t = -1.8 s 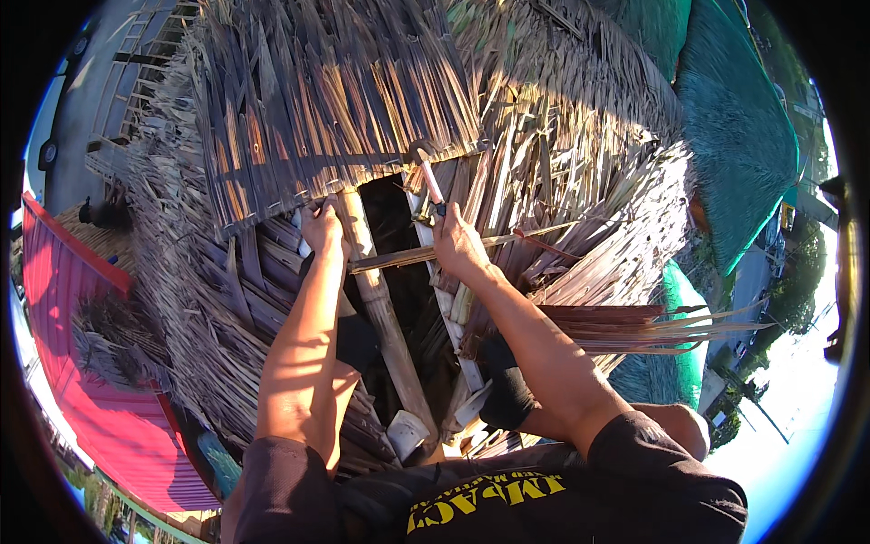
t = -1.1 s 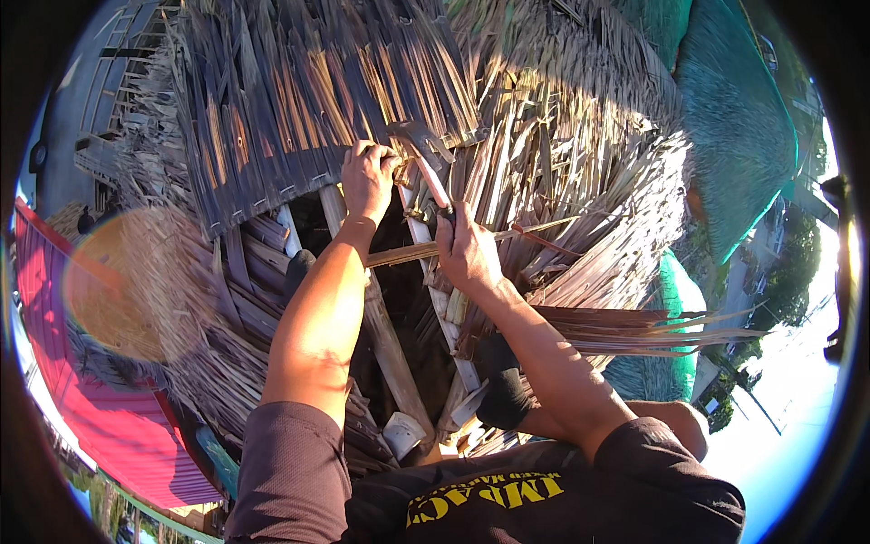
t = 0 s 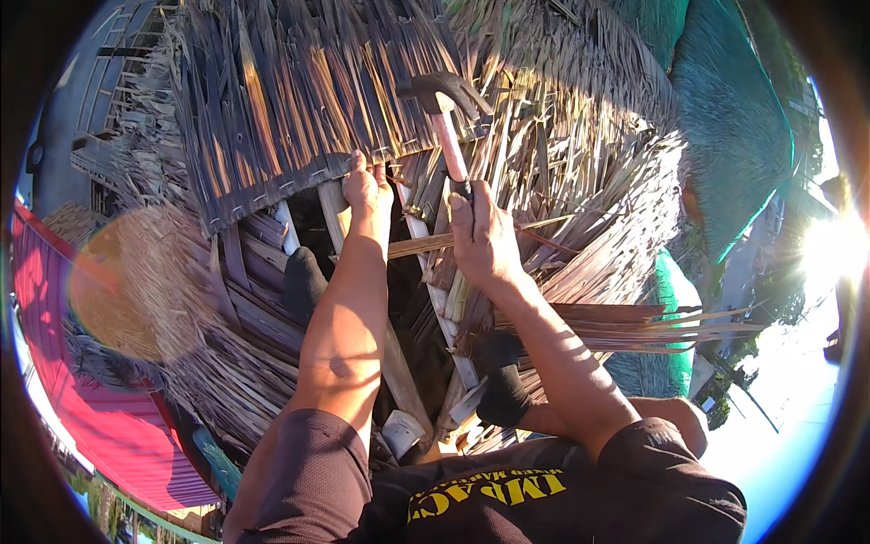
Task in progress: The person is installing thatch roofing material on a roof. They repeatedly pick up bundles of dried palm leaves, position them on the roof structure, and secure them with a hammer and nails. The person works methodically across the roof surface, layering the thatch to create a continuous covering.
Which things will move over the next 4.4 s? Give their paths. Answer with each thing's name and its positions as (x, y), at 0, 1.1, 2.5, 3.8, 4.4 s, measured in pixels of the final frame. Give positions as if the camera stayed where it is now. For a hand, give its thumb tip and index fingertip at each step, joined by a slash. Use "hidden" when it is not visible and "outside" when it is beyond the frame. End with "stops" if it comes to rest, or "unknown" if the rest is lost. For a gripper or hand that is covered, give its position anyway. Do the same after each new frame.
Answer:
claw hammer: (450, 143) (117, 471) outside (347, 202) (334, 180)
left hand: (352, 151)/(356, 155) (107, 448)/(88, 422) (413, 535)/(405, 527) (215, 189)/(216, 190) (225, 194)/(223, 193)
right hand: (457, 211)/(467, 208) (210, 509)/(175, 451) outside (370, 248)/(386, 255) (355, 227)/(371, 226)

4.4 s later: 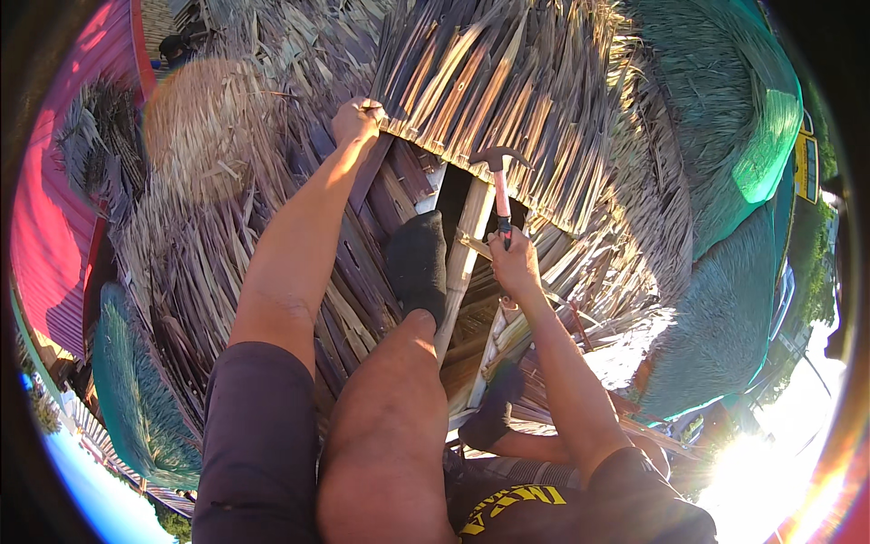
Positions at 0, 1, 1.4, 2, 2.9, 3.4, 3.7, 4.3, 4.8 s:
claw hammer: (500, 193) (476, 183) (469, 170) (490, 199) (554, 182) (468, 196) (106, 514) (179, 486) (165, 466)
loose dried palm leaf strip: (477, 246) (477, 246) (477, 246) (477, 246) (502, 243) (196, 218) (128, 473) hidden hidden
left hand: (376, 117)/(373, 114) (434, 164)/(431, 157) (434, 166)/(432, 161) (407, 192)/(409, 157) (462, 231)/(472, 220) (115, 248)/(112, 209) (202, 498)/(177, 486) (247, 441)/(236, 434) (289, 409)/(283, 395)
right hand: (492, 236)/(497, 244) (474, 233)/(487, 236) (472, 222)/(484, 222) (477, 232)/(486, 231) (535, 225)/(540, 233) (476, 305)/(494, 289) outside (225, 503)/(239, 491) (219, 485)/(229, 472)

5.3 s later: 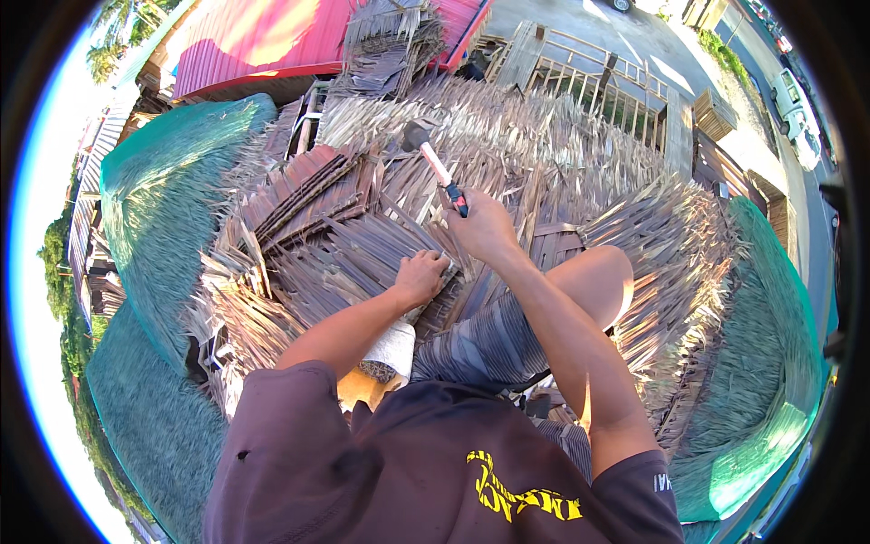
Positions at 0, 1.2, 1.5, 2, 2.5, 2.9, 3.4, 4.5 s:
claw hammer: (436, 166) (589, 149) (722, 238) (678, 394) (617, 372) (615, 383) (616, 364) (618, 363)
palm thatch panel: (347, 269) (384, 190) (550, 126) (705, 240) (612, 290) (607, 295) stops
left hand: (439, 280)/(444, 265) (520, 253)/(507, 244) (534, 192)/(520, 186) (697, 260)/(695, 252) (596, 300)/(594, 295) (607, 326)/(609, 324) (604, 341)/(604, 338) (596, 319)/(590, 318)
right hand: (449, 212)/(462, 213) (545, 148)/(547, 157) (703, 214)/(706, 222) (673, 365)/(671, 370) (602, 357)/(608, 377) (598, 368)/(602, 382) (602, 369)/(599, 373) (604, 369)/(597, 374)

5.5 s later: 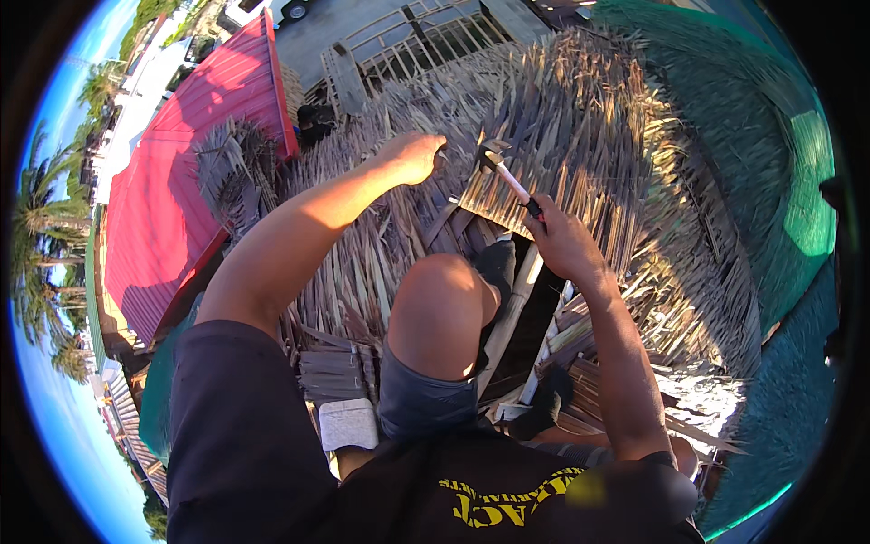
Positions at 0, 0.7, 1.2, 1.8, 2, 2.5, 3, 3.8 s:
claw hammer: (508, 178) (316, 375) (323, 344) (283, 291) (280, 243) (342, 176) (521, 158) (528, 248)
palm thatch panel: (557, 177) (557, 177) (557, 177) (557, 177) (557, 177) (557, 177) (557, 177) (545, 211)
handful of nails: hidden hidden hidden (311, 361) (307, 311) (327, 269) (436, 231) (459, 211)
left hand: (438, 166)/(441, 154) (378, 423)/(380, 412) (375, 441)/(376, 427) (317, 358)/(327, 363) (289, 295)/(305, 286) (314, 257)/(317, 251) (439, 220)/(439, 220) (464, 213)/(462, 212)
right hand: (527, 221)/(536, 206) (350, 369)/(331, 353) (357, 342)/(342, 327) (320, 327)/(322, 300) (304, 312)/(305, 286) (324, 244)/(340, 256) (523, 206)/(536, 218) (532, 275)/(540, 278)

